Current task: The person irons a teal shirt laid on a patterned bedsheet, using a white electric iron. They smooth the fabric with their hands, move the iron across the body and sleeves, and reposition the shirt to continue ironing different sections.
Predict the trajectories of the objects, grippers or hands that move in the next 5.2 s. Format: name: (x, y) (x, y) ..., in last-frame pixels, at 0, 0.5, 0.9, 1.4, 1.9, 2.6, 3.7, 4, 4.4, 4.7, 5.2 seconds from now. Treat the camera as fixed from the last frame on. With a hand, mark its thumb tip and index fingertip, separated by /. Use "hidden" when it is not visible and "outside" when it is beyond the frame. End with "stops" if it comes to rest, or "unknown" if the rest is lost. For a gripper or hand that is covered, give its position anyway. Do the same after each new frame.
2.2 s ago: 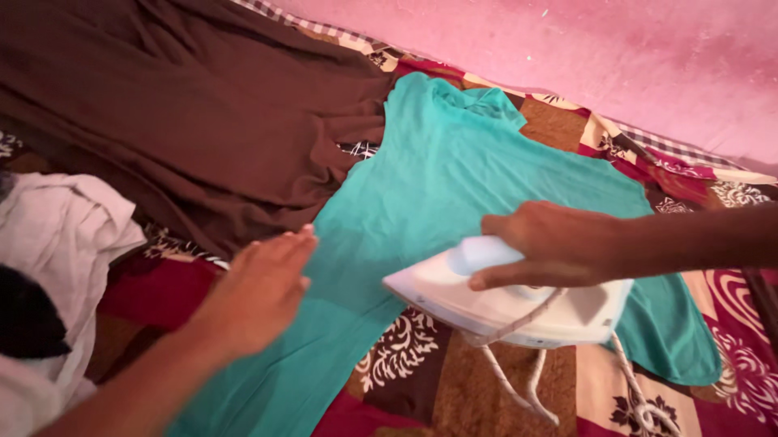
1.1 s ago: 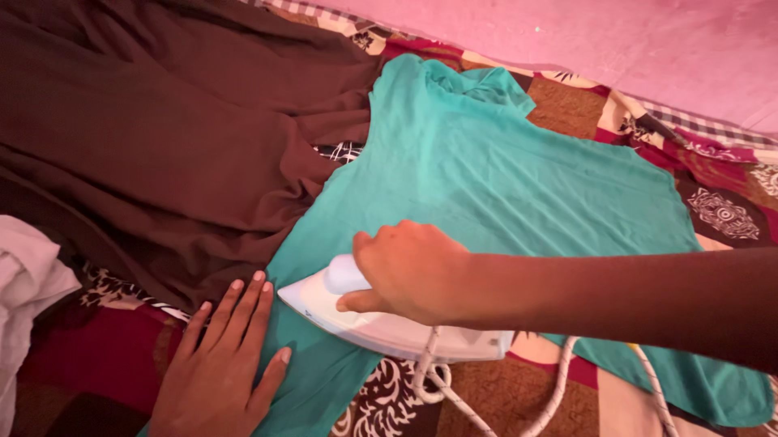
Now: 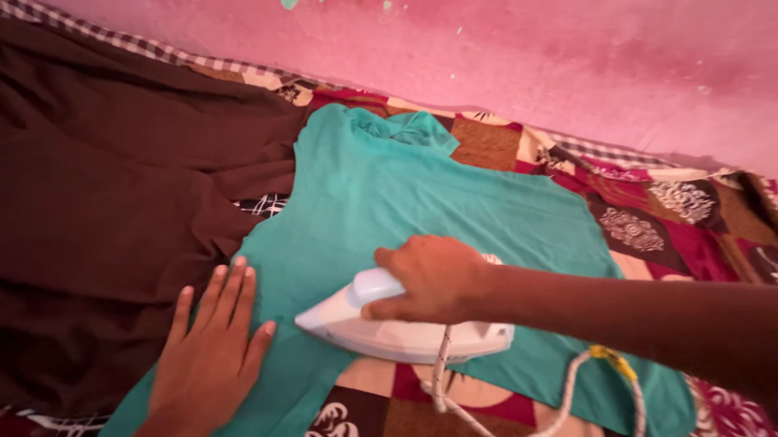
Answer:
white electric iron: (411, 323) (387, 330) (346, 312) (361, 324) (543, 340) (496, 287) (503, 292) (491, 290) (418, 294) (417, 270) (419, 270)
teal shirt: (407, 225) (407, 225) (407, 225) (407, 225) (407, 225) (392, 232) (400, 203) stops
left hand: (267, 324)/(247, 268) (228, 306)/(198, 269) (219, 308)/(192, 272) (218, 317)/(187, 280) (326, 319)/(318, 260) (451, 387)/(463, 361) (402, 350)/(414, 324) (350, 327)/(341, 270) (360, 324)/(316, 258) (334, 325)/(294, 260) (335, 324)/(304, 262)
right hand: (367, 317)/(396, 278) (356, 347)/(379, 287) (313, 330)/(340, 274) (321, 339)/(350, 280) (506, 320)/(533, 285) (647, 347)/(688, 332) (462, 276)/(494, 250) (449, 268)/(492, 263) (373, 292)/(417, 257) (365, 262)/(416, 237) (431, 348)/(405, 301)

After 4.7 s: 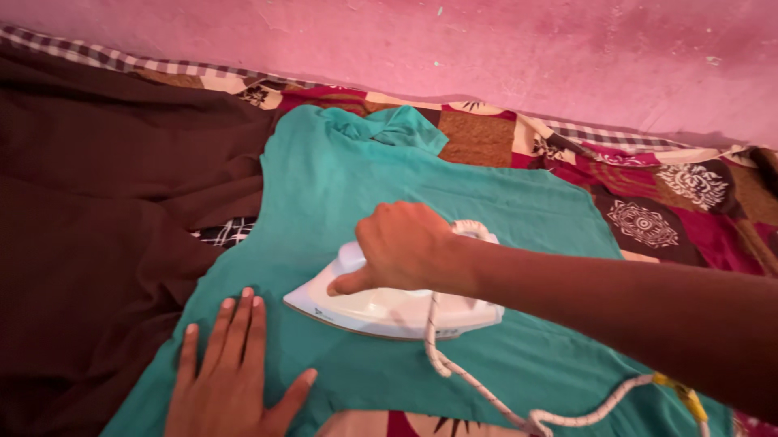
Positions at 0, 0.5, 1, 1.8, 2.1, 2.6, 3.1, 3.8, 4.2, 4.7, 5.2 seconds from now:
white electric iron: (399, 299) (399, 305) (399, 305) (401, 311) (326, 319) (332, 261) (321, 278) (292, 342) (290, 361) (291, 376) (275, 429)
left hand: (305, 371)/(251, 296) (304, 371)/(262, 299) (347, 401)/(305, 323) (262, 359)/(210, 300) (276, 362)/(198, 299) (263, 359)/(143, 303) (193, 363)/(155, 307) (157, 381)/(132, 339) (147, 359)/(140, 329) (176, 340)/(157, 314) outside
right hand: (333, 299)/(395, 260) (418, 410)/(383, 353) (676, 311)/(659, 313) (351, 317)/(408, 270) (281, 323)/(339, 266) (281, 253)/(343, 215) (268, 269)/(334, 223) (242, 356)/(302, 283) (247, 380)/(304, 301) (232, 400)/(300, 318) outside/(271, 349)

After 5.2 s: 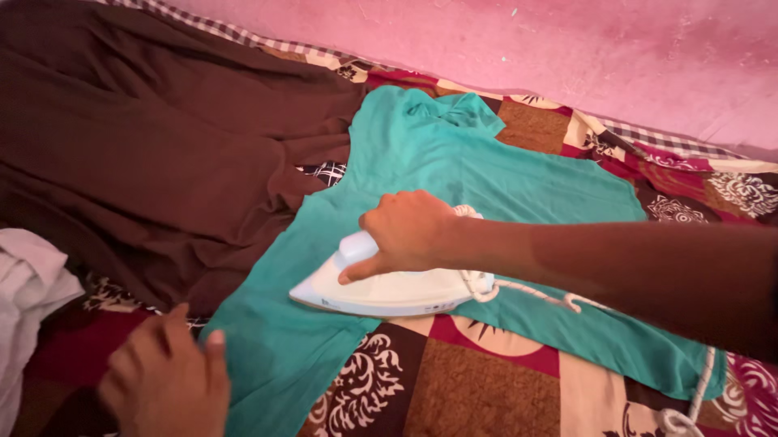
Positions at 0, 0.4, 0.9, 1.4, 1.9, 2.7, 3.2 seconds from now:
white electric iron: (389, 279) (377, 286) (364, 284) (365, 291) (355, 292) (346, 345) (358, 328)
left hand: (221, 333)/(183, 304) (207, 351)/(172, 355) (139, 377)/(113, 394) outside outside/(247, 430) (168, 375)/(115, 343) (190, 385)/(190, 319)
right hand: (344, 284)/(382, 240) (322, 288)/(364, 241) (319, 294)/(357, 240) (316, 300)/(351, 245) (304, 305)/(345, 246) (300, 372)/(334, 297) (301, 346)/(350, 280)

